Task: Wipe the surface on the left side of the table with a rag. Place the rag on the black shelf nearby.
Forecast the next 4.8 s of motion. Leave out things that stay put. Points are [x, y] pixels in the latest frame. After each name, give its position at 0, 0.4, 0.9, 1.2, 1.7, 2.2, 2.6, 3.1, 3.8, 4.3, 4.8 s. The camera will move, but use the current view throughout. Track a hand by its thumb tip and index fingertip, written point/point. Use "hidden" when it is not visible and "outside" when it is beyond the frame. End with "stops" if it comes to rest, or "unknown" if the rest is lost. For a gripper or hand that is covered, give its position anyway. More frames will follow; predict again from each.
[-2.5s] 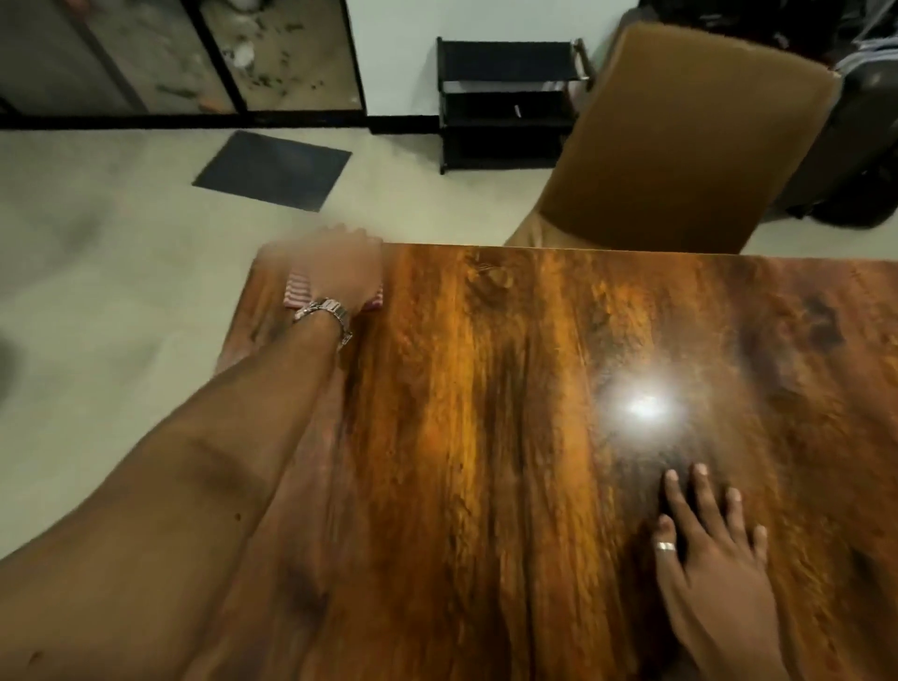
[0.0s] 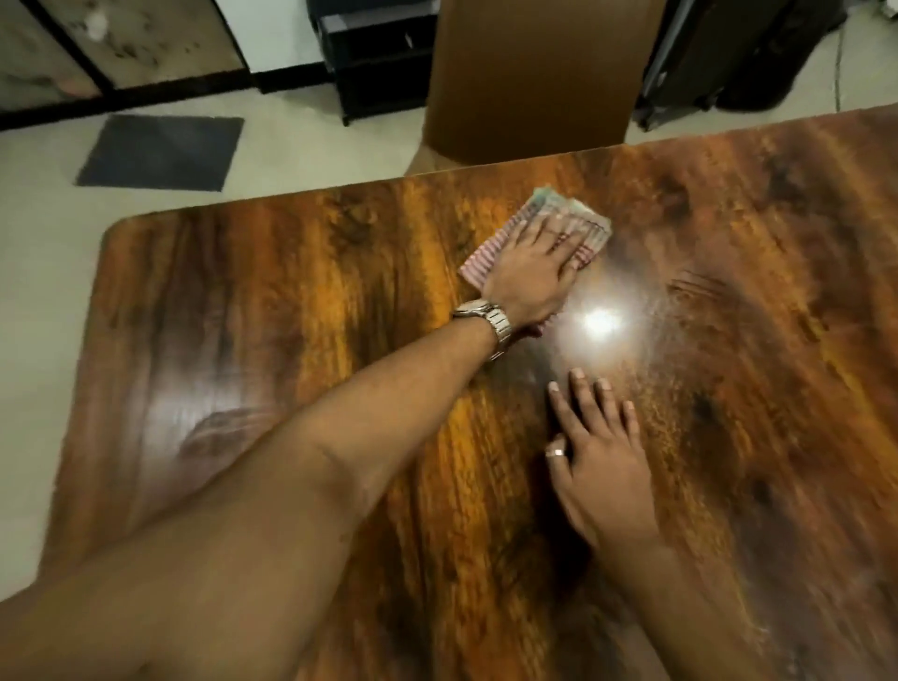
red and white checkered rag: [540, 250] [151, 426] [274, 546] [445, 564] [85, 665] outside outside [295, 638] outside outside outside
left hand: [578, 267]/[581, 234] [188, 419]/[173, 375] [332, 548]/[308, 489] [496, 627]/[489, 553] [135, 666]/[131, 592] outside outside [256, 664]/[301, 602] outside outside outside
right hand: [556, 438]/[557, 380] [523, 497]/[535, 445] [486, 673]/[488, 596] outside/[502, 660] outside outside outside outside/[440, 677] outside outside outside

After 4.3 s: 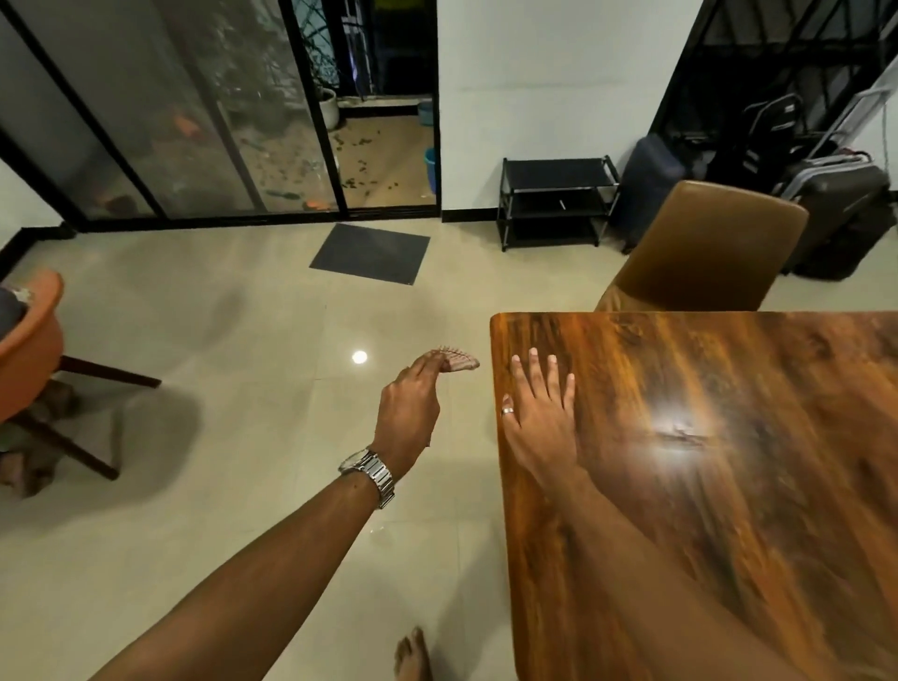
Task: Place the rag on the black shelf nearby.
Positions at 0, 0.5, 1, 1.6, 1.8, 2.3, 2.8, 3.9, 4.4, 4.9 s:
red and white checkered rag: [449, 365] [469, 283] [481, 184] [498, 143] [511, 132] [556, 115] [606, 99] [597, 142] [581, 178] [575, 183]
left hand: [416, 386]/[436, 354] [446, 296]/[458, 272] [473, 194]/[475, 177] [497, 133]/[496, 127] [505, 131]/[511, 116] [551, 107]/[556, 96] [597, 95]/[602, 81] [586, 144]/[590, 131] [572, 179]/[577, 169] [575, 186]/[568, 179]
right hand: [507, 394]/[520, 354] [525, 328]/[540, 300] [519, 218]/[533, 195] [530, 155]/[543, 141] [538, 145]/[550, 130] [579, 118]/[591, 106] [627, 102]/[637, 90] [606, 140]/[607, 134] [590, 181]/[592, 174] [583, 191]/[584, 181]

